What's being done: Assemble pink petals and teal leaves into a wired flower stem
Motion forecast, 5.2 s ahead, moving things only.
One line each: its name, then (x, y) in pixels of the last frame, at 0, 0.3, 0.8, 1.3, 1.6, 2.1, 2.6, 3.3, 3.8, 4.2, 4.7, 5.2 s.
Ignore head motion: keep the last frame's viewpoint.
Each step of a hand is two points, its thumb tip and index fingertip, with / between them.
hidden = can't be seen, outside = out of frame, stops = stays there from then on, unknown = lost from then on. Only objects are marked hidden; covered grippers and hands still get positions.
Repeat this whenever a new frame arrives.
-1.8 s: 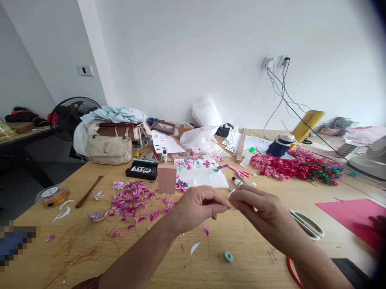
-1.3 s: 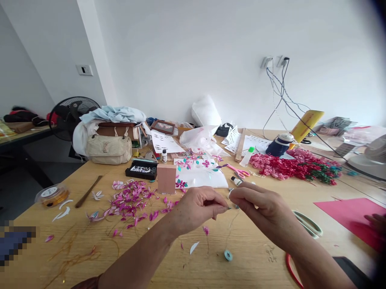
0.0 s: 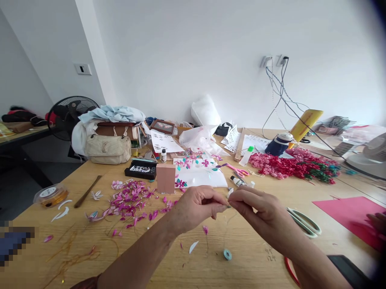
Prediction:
small white and teal leaf on wire: (230, 206) (228, 200) (228, 199) (228, 204) (229, 201) (228, 200) (227, 201) (226, 200) (227, 203) (233, 209) (225, 203) (206, 183)
left hand: (228, 208)/(231, 210) (225, 202)/(228, 204) (225, 201)/(227, 204) (230, 205)/(229, 206) (226, 203)/(228, 206) (226, 201)/(226, 205) (227, 204)/(227, 206) (224, 201)/(224, 205) (227, 205)/(226, 208) (228, 213)/(232, 218) (222, 204)/(228, 211) (204, 184)/(207, 187)
right hand: (232, 200)/(231, 209) (234, 210)/(231, 218) (232, 209)/(231, 219) (230, 203)/(230, 214) (235, 210)/(232, 221) (232, 210)/(230, 221) (232, 206)/(228, 215) (228, 210)/(228, 222) (229, 205)/(229, 216) (234, 200)/(231, 210) (229, 206)/(231, 218) (209, 190)/(209, 201)

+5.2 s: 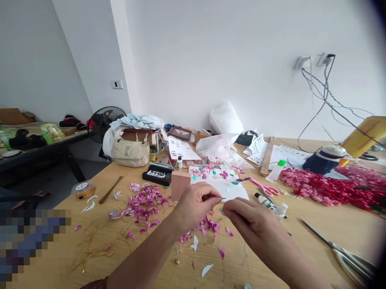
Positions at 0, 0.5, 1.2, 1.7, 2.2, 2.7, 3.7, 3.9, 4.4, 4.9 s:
small white and teal leaf on wire: (224, 199) (226, 202) (223, 196) (228, 206) (227, 208) (226, 210) (224, 212) (221, 207) (214, 200) (213, 196)
left hand: (222, 199)/(225, 204) (228, 204)/(226, 205) (225, 196)/(224, 196) (228, 208)/(228, 209) (227, 211)/(226, 212) (224, 214)/(226, 216) (222, 218)/(227, 222) (224, 210)/(223, 211) (215, 197)/(215, 196) (210, 196)/(214, 197)
right hand: (227, 207)/(226, 221) (224, 199)/(223, 208) (225, 204)/(224, 213) (229, 203)/(227, 213) (227, 205)/(225, 214) (225, 205)/(223, 214) (225, 211)/(225, 221) (220, 207)/(223, 218) (216, 202)/(216, 211) (226, 202)/(224, 188)

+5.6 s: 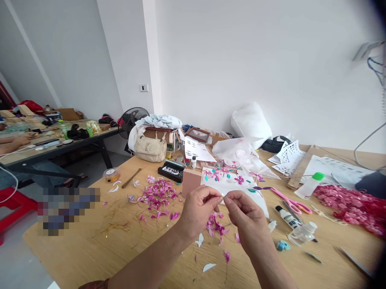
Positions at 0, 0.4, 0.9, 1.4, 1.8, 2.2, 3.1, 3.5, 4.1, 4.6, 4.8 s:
small white and teal leaf on wire: (224, 197) (221, 196) (225, 211) (224, 212) (218, 204) (214, 205) (221, 216) (221, 219) (223, 220) (222, 221) (217, 210)
left hand: (221, 198)/(223, 200) (220, 197)/(220, 199) (221, 211)/(222, 213) (220, 212)/(221, 213) (215, 205)/(215, 207) (214, 204)/(210, 206) (219, 217)/(219, 218) (218, 217)/(219, 219) (220, 219)/(222, 223) (218, 219)/(221, 223) (217, 212)/(215, 213)
right hand: (225, 196)/(226, 202) (222, 196)/(223, 202) (230, 202)/(227, 210) (228, 205)/(224, 211) (220, 215)/(217, 223) (216, 213)/(213, 222) (222, 206)/(220, 214) (223, 212)/(220, 220) (224, 210)/(222, 217) (221, 213)/(220, 223) (218, 206)/(219, 217)

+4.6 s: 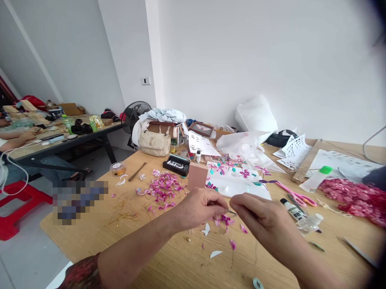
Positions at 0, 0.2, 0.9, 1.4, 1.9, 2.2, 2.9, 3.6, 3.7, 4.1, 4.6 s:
small white and teal leaf on wire: (232, 212) (227, 202) (224, 190) (222, 191) (223, 198) (228, 211) (222, 205) stops
left hand: (228, 210)/(231, 213) (228, 204)/(225, 204) (224, 194)/(222, 195) (217, 195)/(219, 196) (221, 200)/(219, 201) (224, 210)/(225, 212) (224, 206)/(220, 208) (218, 204)/(216, 205) (221, 209)/(220, 210) (219, 205)/(216, 206) (220, 206)/(217, 207)
right hand: (231, 205)/(230, 214) (228, 198)/(229, 208) (224, 193)/(226, 197) (222, 205)/(218, 208) (224, 205)/(221, 212) (229, 202)/(226, 209) (225, 208)/(223, 218) (224, 218)/(218, 224) (228, 212)/(222, 219) (224, 216)/(219, 223) (222, 212)/(219, 221)

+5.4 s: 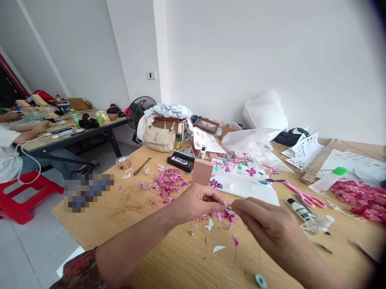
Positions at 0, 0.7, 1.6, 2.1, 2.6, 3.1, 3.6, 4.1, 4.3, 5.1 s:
small white and teal leaf on wire: (229, 209) (229, 209) (225, 203) (223, 200) (223, 200) (226, 202) (226, 207) (227, 207) (223, 202) (228, 213)
teal thread spool: (261, 280) (261, 280) (261, 280) (261, 280) (254, 271) (252, 271) (250, 270) (242, 259) (241, 258) (238, 254)
left hand: (227, 209)/(226, 211) (227, 210)/(225, 210) (224, 205)/(221, 206) (220, 200)/(218, 202) (220, 201)/(219, 203) (224, 203)/(222, 205) (224, 207)/(221, 207) (226, 209)/(225, 210) (221, 203)/(220, 206) (225, 215)/(226, 219)
right hand: (239, 209)/(231, 215) (233, 201)/(229, 208) (233, 212)/(226, 218) (227, 212)/(221, 221) (224, 212)/(221, 220) (226, 206)/(222, 214) (227, 204)/(223, 213) (228, 201)/(222, 207) (226, 213)/(222, 223) (229, 204)/(226, 215)

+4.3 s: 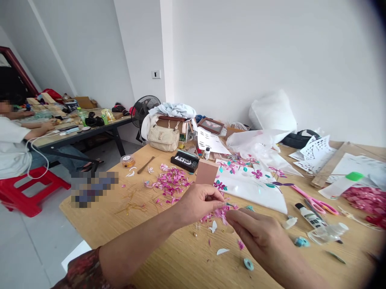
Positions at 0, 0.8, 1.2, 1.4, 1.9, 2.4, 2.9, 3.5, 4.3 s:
small white and teal leaf on wire: (229, 205) (234, 216) (235, 219) (234, 217) (233, 221) (234, 221) (233, 223) (230, 215) (227, 214)
teal thread spool: (249, 264) (245, 259) (243, 258) (237, 254) (234, 246) stops
left hand: (227, 206)/(226, 209) (232, 218)/(233, 222) (230, 220)/(232, 224) (233, 217)/(230, 219) (232, 223)/(230, 226) (231, 222)/(231, 225) (230, 224)/(229, 226) (229, 216)/(225, 218) (226, 215)/(225, 219)
right hand: (233, 216)/(228, 227) (236, 207)/(232, 218) (240, 211)/(234, 219) (234, 212)/(229, 222) (235, 210)/(231, 217) (236, 212)/(232, 220) (236, 211)/(232, 220) (233, 216)/(230, 227) (232, 223)/(229, 236)

